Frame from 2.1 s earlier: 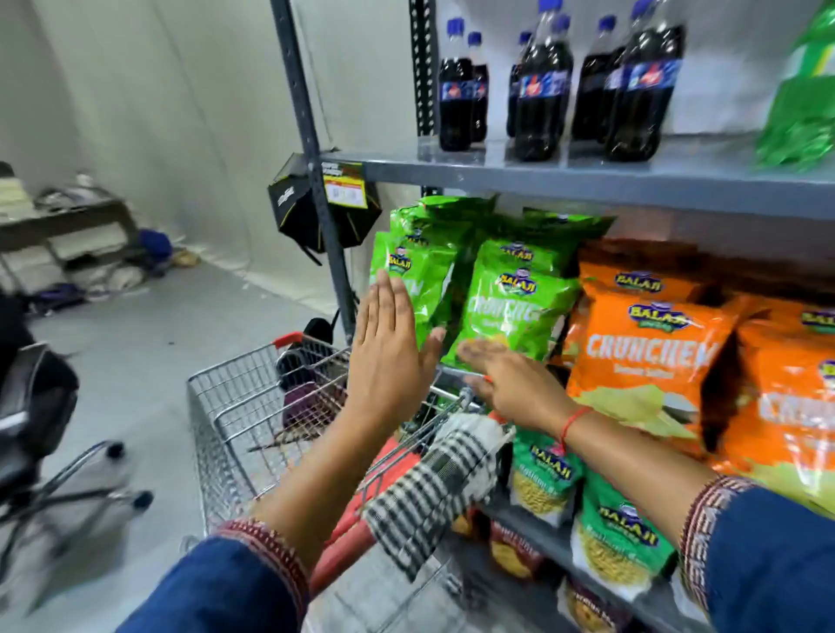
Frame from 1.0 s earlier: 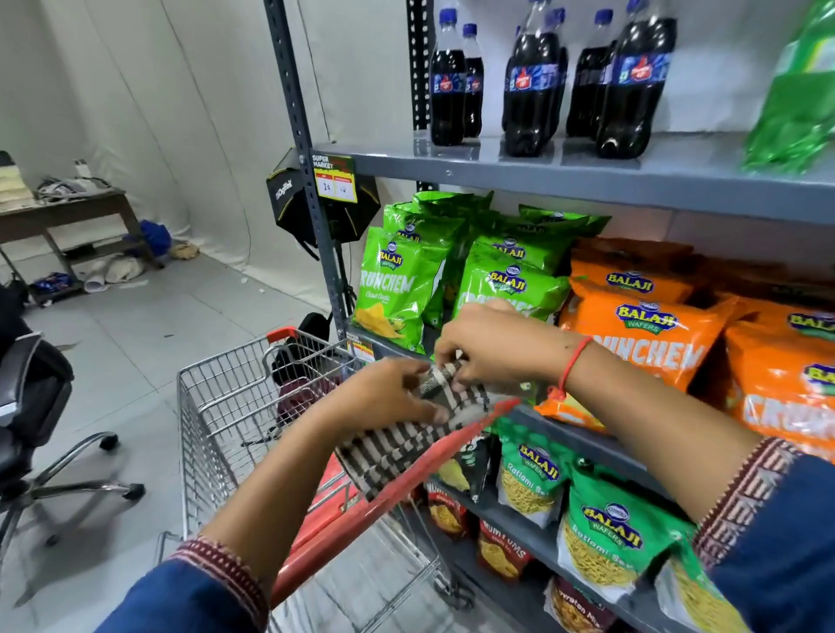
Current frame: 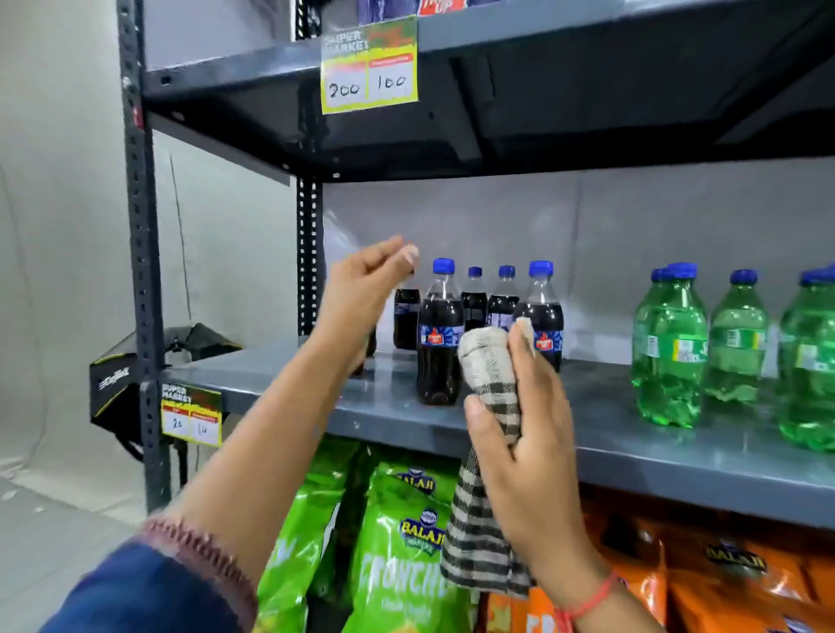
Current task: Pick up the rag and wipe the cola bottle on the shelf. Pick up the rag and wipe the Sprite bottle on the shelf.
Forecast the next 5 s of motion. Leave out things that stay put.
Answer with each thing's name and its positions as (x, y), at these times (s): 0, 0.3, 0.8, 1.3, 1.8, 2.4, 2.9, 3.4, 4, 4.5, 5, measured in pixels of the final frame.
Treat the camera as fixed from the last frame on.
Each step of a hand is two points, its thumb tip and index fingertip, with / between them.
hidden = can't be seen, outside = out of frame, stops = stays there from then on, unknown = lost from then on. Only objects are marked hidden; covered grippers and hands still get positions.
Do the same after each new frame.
black and white checkered rag: (485, 463) (448, 382) (423, 370) (424, 388) (438, 389) (443, 375) (521, 407) (548, 399) (554, 409) (553, 418) (580, 419)
left hand: (429, 252)/(420, 244) (456, 241)/(468, 256) (452, 262)/(471, 269) (453, 261)/(472, 268) (454, 259)/(473, 267) (455, 260)/(472, 266) (476, 175)/(470, 181) (565, 258)/(567, 273) stops
right hand: (471, 404)/(507, 326) (435, 331)/(472, 266) (414, 332)/(437, 272) (424, 364)/(404, 299) (443, 363)/(395, 313) (458, 358)/(401, 312) (548, 391)/(483, 334) (529, 365)/(513, 307) (537, 369)/(505, 338) (542, 375)/(503, 353) (604, 394)/(534, 378)

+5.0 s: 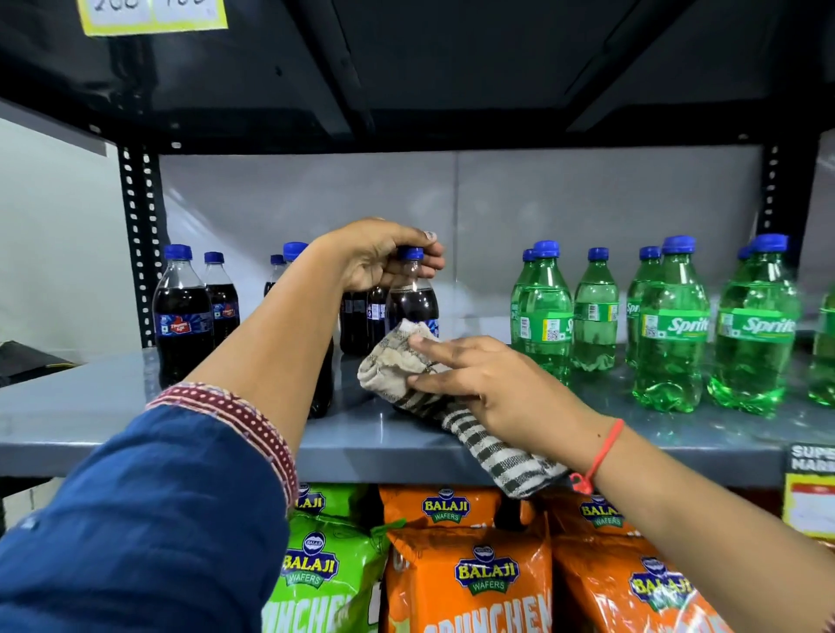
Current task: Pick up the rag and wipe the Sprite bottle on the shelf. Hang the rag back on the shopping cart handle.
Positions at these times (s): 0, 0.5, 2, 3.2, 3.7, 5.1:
black and white checkered rag: (457, 415) (594, 382) (562, 367) outside hidden outside
left hand: (437, 240)/(441, 254) (585, 205)/(563, 232) (564, 245)/(575, 248) outside unknown
right hand: (481, 383)/(408, 375) (600, 346)/(559, 309) (576, 378)/(532, 313) outside outside outside

